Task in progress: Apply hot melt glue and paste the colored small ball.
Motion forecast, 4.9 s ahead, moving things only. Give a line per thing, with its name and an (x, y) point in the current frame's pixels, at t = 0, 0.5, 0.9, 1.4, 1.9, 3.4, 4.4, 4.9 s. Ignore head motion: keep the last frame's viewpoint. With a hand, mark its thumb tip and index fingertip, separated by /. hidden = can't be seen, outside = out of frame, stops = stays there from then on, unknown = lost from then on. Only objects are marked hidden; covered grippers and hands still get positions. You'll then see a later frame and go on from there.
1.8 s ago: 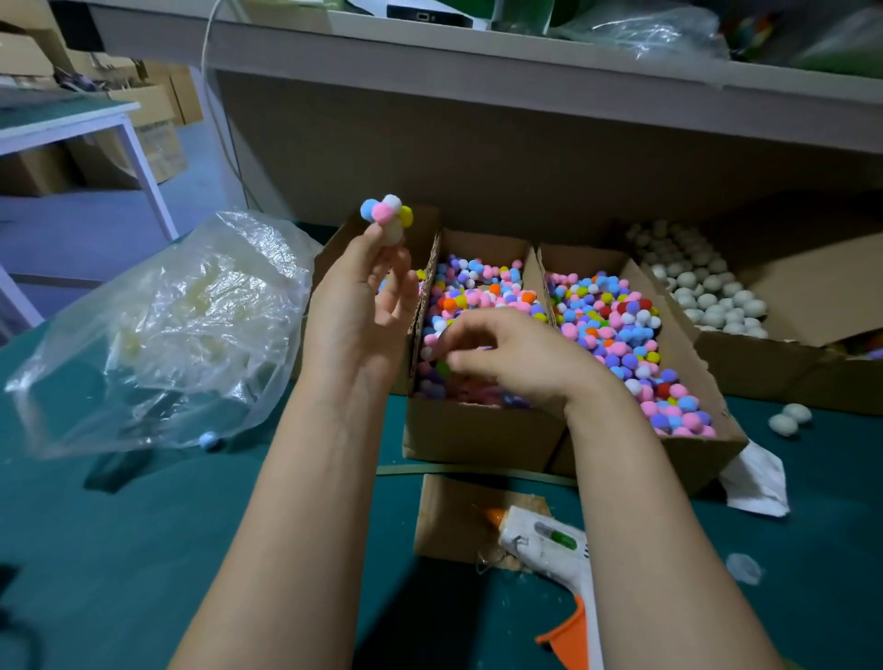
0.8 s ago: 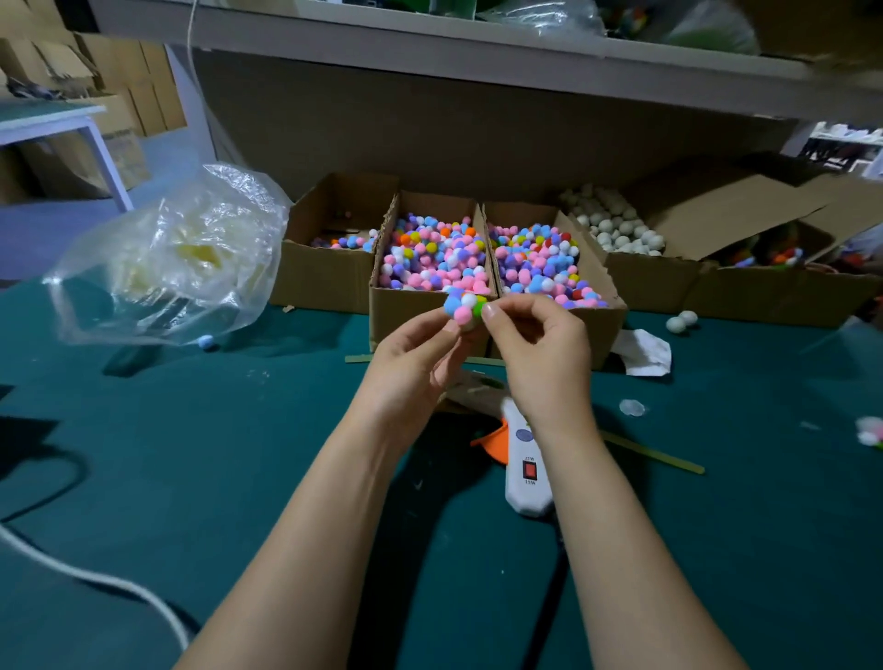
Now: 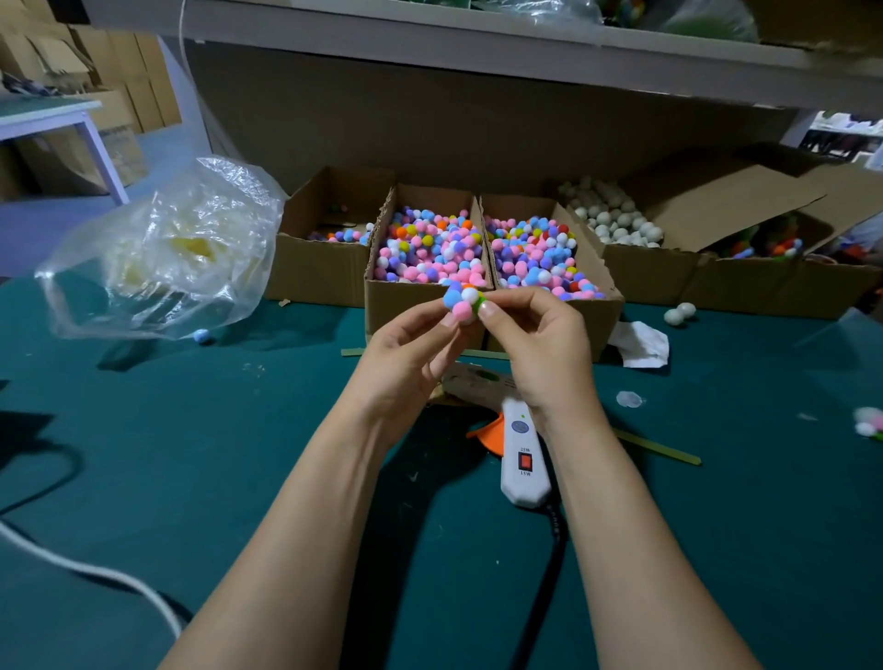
white ball with colored pom-poms: (462, 303) (448, 297) (463, 292) (424, 315) hidden (399, 326) (422, 331) (427, 326)
green pom-pom: (479, 303) (467, 295) (479, 288) hidden hidden hidden hidden (422, 337)
left hand: (456, 315)/(467, 298) (446, 313)/(450, 297) (460, 316)/(460, 301) (453, 278)/(452, 268) (407, 264)/(427, 251) (410, 269)/(399, 244) (457, 284)/(458, 248) (463, 289)/(437, 250)
right hand: (479, 302)/(481, 293) (469, 311)/(471, 291) (464, 301)/(460, 296) (436, 327)/(433, 319) (416, 342)/(402, 332) (420, 335)/(405, 331) (445, 334)/(424, 332) (441, 335)/(424, 334)

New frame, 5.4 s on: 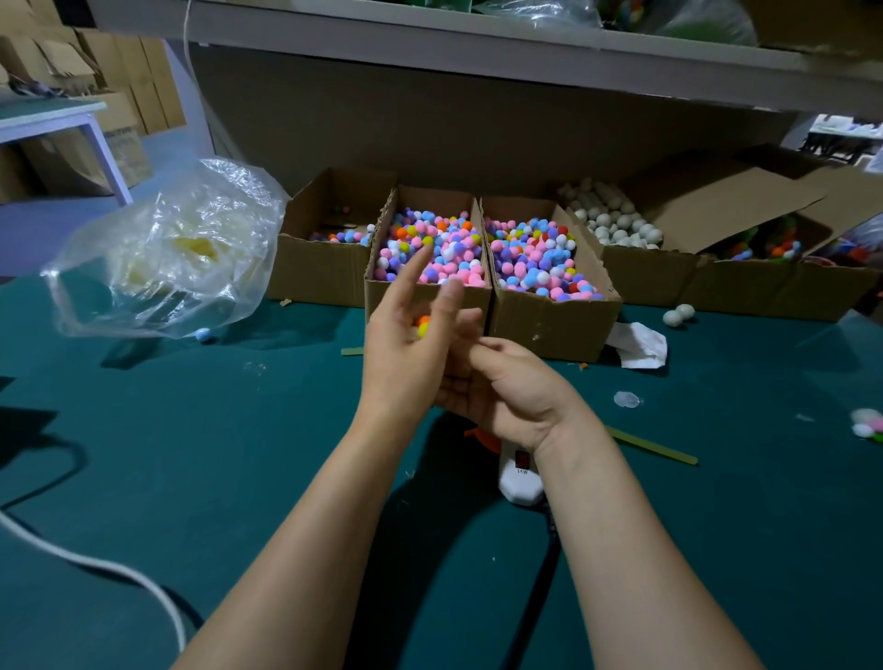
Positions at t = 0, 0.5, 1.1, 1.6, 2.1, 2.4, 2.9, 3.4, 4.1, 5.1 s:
white ball with colored pom-poms: (422, 326) (452, 328) (449, 329) (450, 334) (452, 339) (469, 330) (455, 325) (446, 330) (434, 338) (482, 315)
green pom-pom: (438, 336) (459, 334) (447, 337) (453, 342) (458, 348) (473, 328) hidden hidden (433, 320) (487, 305)
left hand: (463, 275)/(439, 238) (509, 310)/(497, 313) (484, 294)/(481, 259) (457, 287)/(467, 252) (513, 320)/(484, 252) (476, 279)/(461, 242) (481, 284)/(466, 275) (384, 270)/(391, 249) (418, 243)/(426, 233) (414, 274)/(390, 309)
right hand: (438, 336)/(416, 339) (471, 329)/(438, 331) (462, 329)/(428, 339) (439, 336)/(418, 337) (457, 337)/(434, 347) (473, 311)/(448, 342) (470, 309)/(444, 340) (420, 332)/(410, 336) (443, 339)/(425, 347) (487, 312)/(482, 317)

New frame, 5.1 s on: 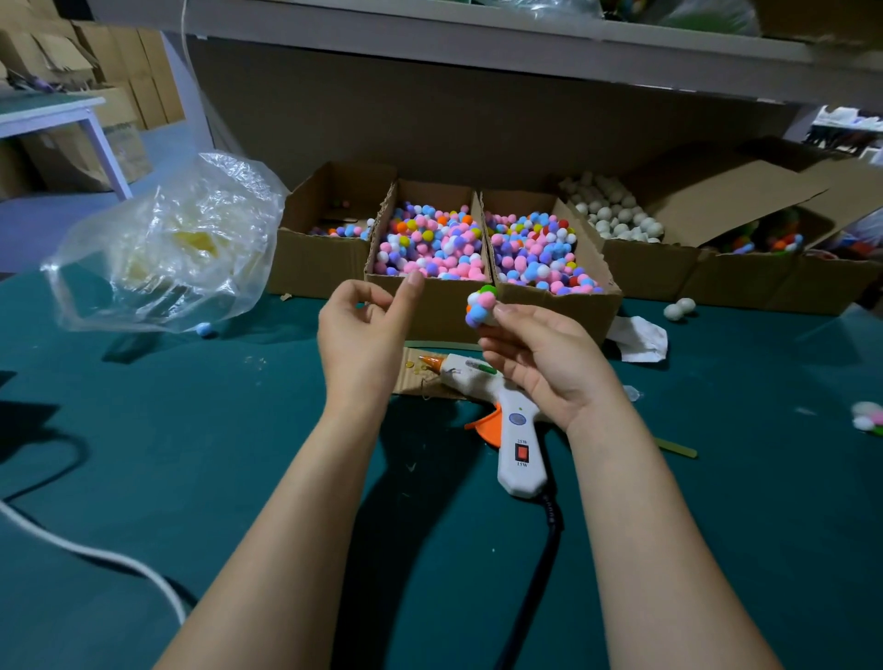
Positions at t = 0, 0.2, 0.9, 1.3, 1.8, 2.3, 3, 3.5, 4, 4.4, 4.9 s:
white ball with colored pom-poms: (481, 308) (481, 319) (391, 323) (393, 330) (395, 312) (398, 326) (408, 290) (402, 283) (401, 278) stops
white hot glue gun: (512, 409) (512, 409) (513, 402) (560, 291) (531, 391) (645, 260) (562, 291) (527, 296) (520, 299) stops
small cardboard piece: (428, 377) (428, 377) (428, 377) (449, 303) (424, 373) (442, 380) stops
left hand: (414, 268)/(390, 302) (488, 324)/(480, 279) (394, 312)/(386, 320) (394, 318)/(392, 325) (385, 299)/(388, 308) (392, 306)/(393, 322) (404, 285)/(408, 285) (409, 287)/(409, 284) (401, 281)/(395, 276) (402, 281)/(394, 275) (396, 280)/(389, 270)
right hand: (487, 305)/(482, 310) (488, 312)/(480, 324) (492, 433)/(537, 416) (538, 328)/(574, 320) (525, 403)/(556, 417) (601, 301)/(608, 287) (527, 304)/(516, 306) (498, 315)/(483, 340) (489, 316)/(474, 345) (491, 313)/(477, 348) (497, 312)/(477, 347)

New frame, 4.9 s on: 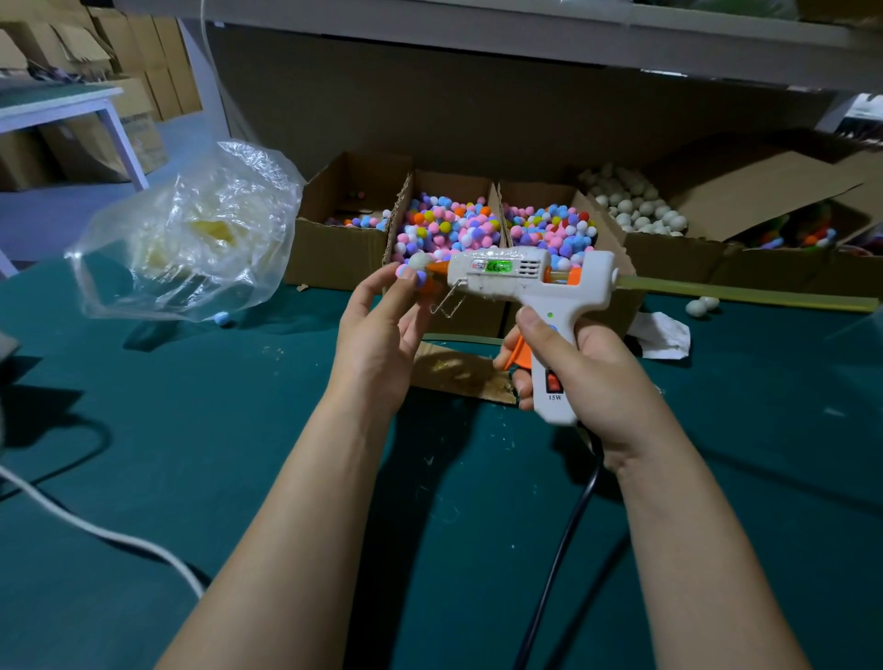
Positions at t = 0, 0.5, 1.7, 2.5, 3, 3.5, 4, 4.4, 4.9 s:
left hand: (415, 271)/(409, 262) (427, 273)/(416, 263) (416, 274)/(419, 276) (421, 273)/(418, 268) (425, 277)/(428, 275) (424, 277)/(419, 276) stops

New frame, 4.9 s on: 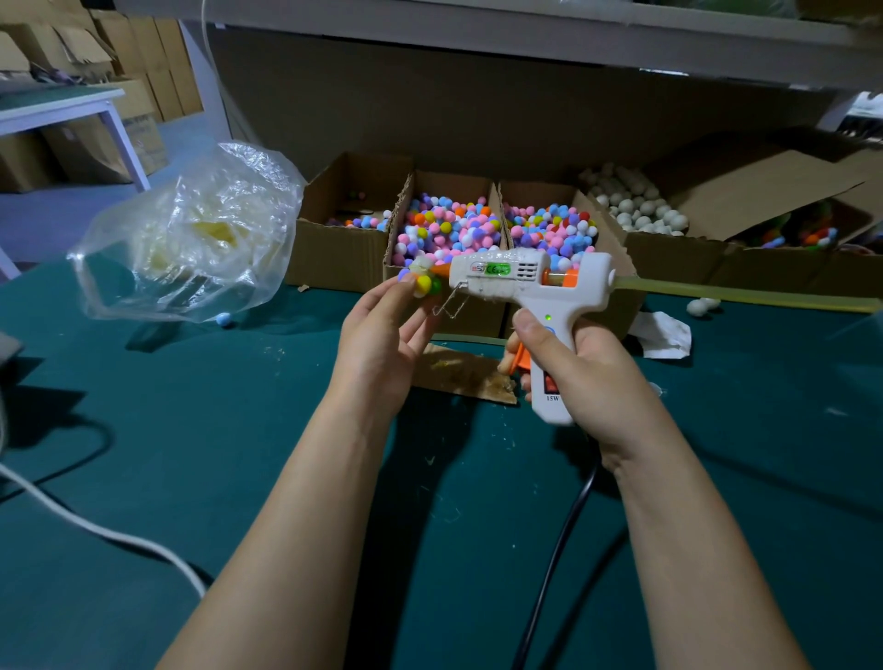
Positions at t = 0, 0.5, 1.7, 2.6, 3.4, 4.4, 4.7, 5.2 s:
white ball with colored pom-poms: (422, 275) (424, 278) (423, 288) (417, 303) stops
green pom-pom: (436, 285) (437, 288) (432, 299) (425, 310) stops
white hot glue gun: (545, 296) (546, 297) (541, 311) (529, 320) (525, 325) (528, 326) stops
left hand: (421, 276)/(419, 273) (422, 280)/(424, 279) (424, 287)/(421, 278) (416, 303)/(420, 297) stops
right hand: (516, 305)/(504, 334) (518, 306)/(508, 340) (513, 322)/(503, 356) (515, 330)/(484, 354) (501, 337)/(495, 364) (501, 336)/(504, 367) (501, 335)/(505, 368) (507, 329)/(487, 345)

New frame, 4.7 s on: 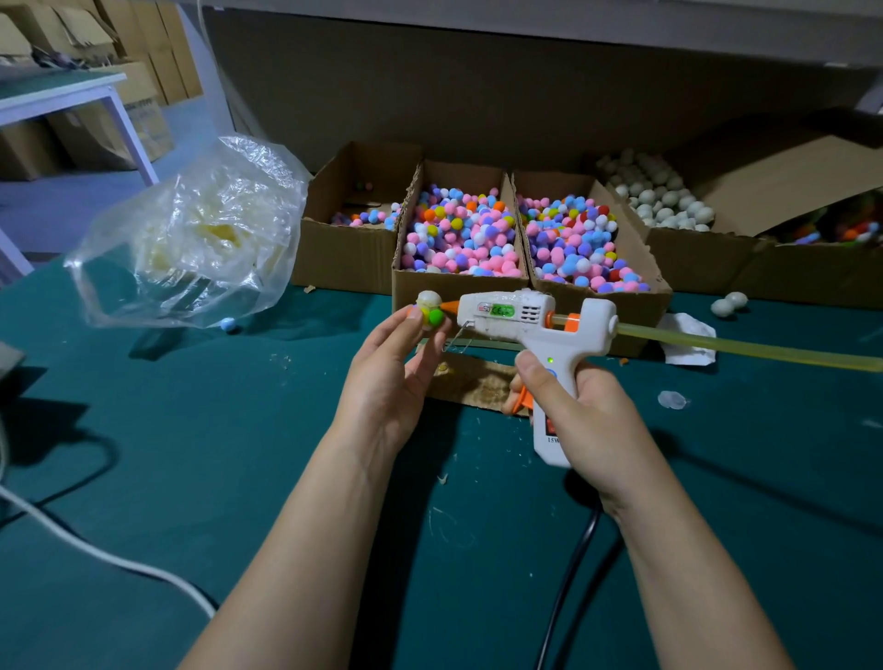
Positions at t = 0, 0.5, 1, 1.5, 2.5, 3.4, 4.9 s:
green pom-pom: (435, 316) (434, 319) (435, 317) (434, 318) (430, 317) (428, 317) (416, 314)
right hand: (518, 349)/(522, 384) (524, 344)/(502, 357) (521, 351)/(508, 369) (515, 354)/(509, 374) (516, 352)/(511, 376) (514, 353)/(521, 391) (514, 350)/(496, 359)

